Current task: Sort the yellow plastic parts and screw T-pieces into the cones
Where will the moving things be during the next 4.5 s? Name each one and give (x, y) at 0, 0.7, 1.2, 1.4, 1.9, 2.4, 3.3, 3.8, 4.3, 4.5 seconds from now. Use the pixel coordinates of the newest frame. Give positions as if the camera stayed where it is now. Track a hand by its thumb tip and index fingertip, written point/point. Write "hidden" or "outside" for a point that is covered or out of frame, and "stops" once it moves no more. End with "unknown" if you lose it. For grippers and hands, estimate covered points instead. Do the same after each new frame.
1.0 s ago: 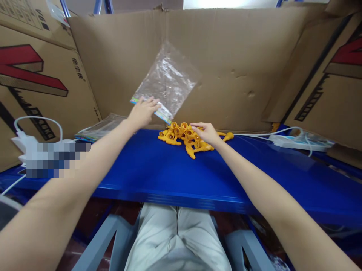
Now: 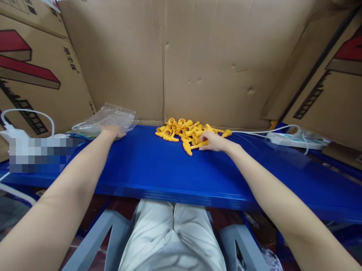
yellow corkscrew T-piece: hidden (188, 131) (187, 127) (184, 120) (175, 115) (174, 123) (141, 120) (138, 127) stops
yellow plastic cone: hidden (204, 132) (205, 129) (200, 124) (192, 118) (191, 123) (224, 128) (227, 124) (229, 125) (231, 124)
right hand: (199, 149)/(201, 144) (197, 136)/(197, 133) (198, 132)/(199, 129) (195, 126)/(196, 124) (191, 119)/(189, 117) (191, 125)/(190, 122) (219, 130)/(220, 126) (224, 126)/(224, 124) (226, 127)/(228, 126) (228, 125)/(230, 124)

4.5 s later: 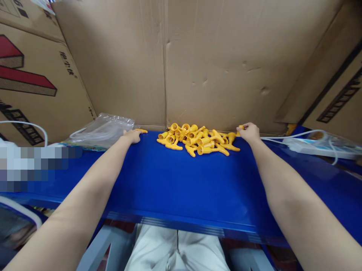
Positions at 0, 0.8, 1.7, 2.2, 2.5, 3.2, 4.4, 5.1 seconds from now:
yellow corkscrew T-piece: (141, 131) (140, 131) (142, 131) (134, 135) stops
yellow plastic cone: (240, 128) (245, 135) (239, 135) (229, 127) (223, 123) (241, 142) stops
yellow corkscrew T-piece: hidden hidden hidden hidden hidden (182, 142) (171, 151) (167, 150)
yellow plastic cone: hidden hidden hidden hidden hidden (208, 141) (193, 147) (191, 144)
left hand: (137, 138)/(144, 134) (140, 135)/(140, 133) (141, 132)/(143, 129) (163, 129)/(169, 128) (174, 130)/(179, 128) (185, 142)/(187, 137) (176, 152)/(173, 154) (173, 143)/(168, 151)
right hand: (238, 129)/(240, 128) (239, 138)/(241, 138) (237, 135)/(240, 135) unknown

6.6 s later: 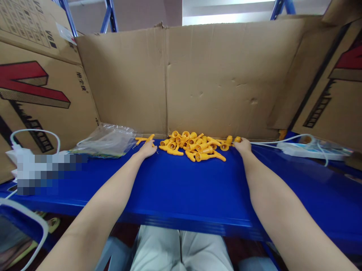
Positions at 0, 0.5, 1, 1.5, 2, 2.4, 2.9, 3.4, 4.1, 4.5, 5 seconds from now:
yellow corkscrew T-piece: (150, 139) (151, 139) (144, 138) stops
yellow corkscrew T-piece: hidden hidden hidden hidden (185, 135) (180, 145) (181, 151) (179, 153) (178, 142) (178, 140) (178, 134)
yellow plastic cone: hidden hidden hidden hidden (204, 135) (196, 143) (195, 138) (195, 138) (195, 141) (195, 143) (195, 139)
left hand: (156, 147)/(155, 141) (153, 147)/(156, 141) (145, 147)/(147, 139) (153, 136)/(154, 130) (184, 140)/(187, 130) (179, 147)/(180, 146) (187, 149)/(191, 160) (185, 151)/(193, 163) (180, 144)/(184, 141) (179, 141)/(182, 137) (179, 135)/(179, 130)
right hand: (233, 144)/(234, 142) (237, 142)/(240, 138) (218, 142)/(220, 146) (215, 141)/(217, 142) (197, 135)/(197, 135) (195, 145)/(190, 144) (197, 133)/(190, 136) (197, 137)/(190, 136) (192, 143)/(191, 139) (193, 145)/(193, 143) (196, 140)/(194, 136)

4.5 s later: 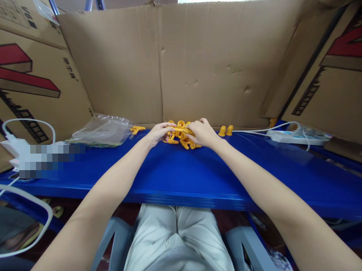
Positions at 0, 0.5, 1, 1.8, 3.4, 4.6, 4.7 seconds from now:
yellow corkscrew T-piece: (173, 129) (173, 123) (170, 119) (149, 124) hidden (137, 127) (137, 127)
yellow plastic cone: (189, 132) (190, 128) (185, 130) (222, 131) (218, 127) stops
left hand: (174, 131)/(177, 126) (174, 124)/(175, 119) (166, 120)/(166, 114) (148, 126)/(148, 122) unknown
right hand: (187, 134)/(188, 132) (191, 129)/(189, 125) (183, 130)/(181, 126) (219, 130)/(219, 129) (216, 136)/(215, 136) (211, 135)/(211, 135) (210, 133)/(208, 134)

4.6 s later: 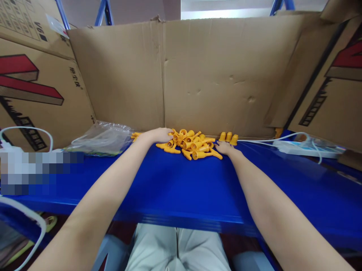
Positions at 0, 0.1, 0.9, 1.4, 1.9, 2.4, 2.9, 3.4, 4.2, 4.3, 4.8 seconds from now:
yellow corkscrew T-piece: hidden hidden hidden (192, 121) (171, 133) (172, 138) stops
yellow plastic cone: hidden hidden (214, 146) (203, 131) (186, 137) (188, 136) (188, 135) (188, 137) (188, 135) stops
left hand: (171, 138)/(173, 133) (175, 137)/(179, 132) (173, 145)/(178, 141) (174, 141)/(178, 125) (172, 137)/(175, 131) (174, 139)/(174, 133) stops
right hand: (214, 144)/(214, 143) (213, 142)/(211, 143) (210, 144)/(211, 142) (197, 131)/(196, 127) (184, 139)/(183, 135) (186, 138)/(185, 133) (188, 138)/(185, 134) (187, 141)/(185, 136) (188, 138)/(185, 133) (187, 139)/(185, 134) (194, 134)/(188, 132)

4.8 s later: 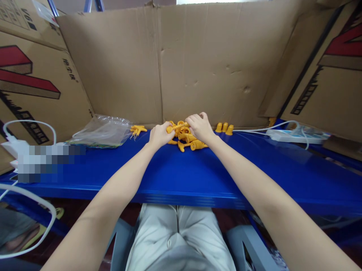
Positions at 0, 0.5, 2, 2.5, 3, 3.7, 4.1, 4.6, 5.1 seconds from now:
yellow corkscrew T-piece: (170, 129) (164, 128) (137, 118) (132, 125) (139, 127) stops
yellow plastic cone: (187, 124) (241, 127) (237, 129) stops
yellow corkscrew with cone attached: hidden hidden hidden hidden hidden (195, 135) (201, 121) (200, 114) (178, 127)
left hand: (172, 131)/(171, 126) (164, 130)/(165, 126) (145, 127)/(146, 119) (136, 133)/(137, 129) (147, 132)/(147, 130) (170, 121)/(174, 119) (199, 151)/(205, 150) (196, 145)/(200, 143) (170, 122)/(175, 126)
right hand: (191, 125)/(186, 123) (237, 127)/(241, 125) (225, 135)/(228, 135) (225, 136)/(226, 135) (224, 133)/(223, 136) (198, 131)/(199, 132) (203, 109)/(206, 113) (197, 109)/(195, 103) (177, 137)/(166, 130)

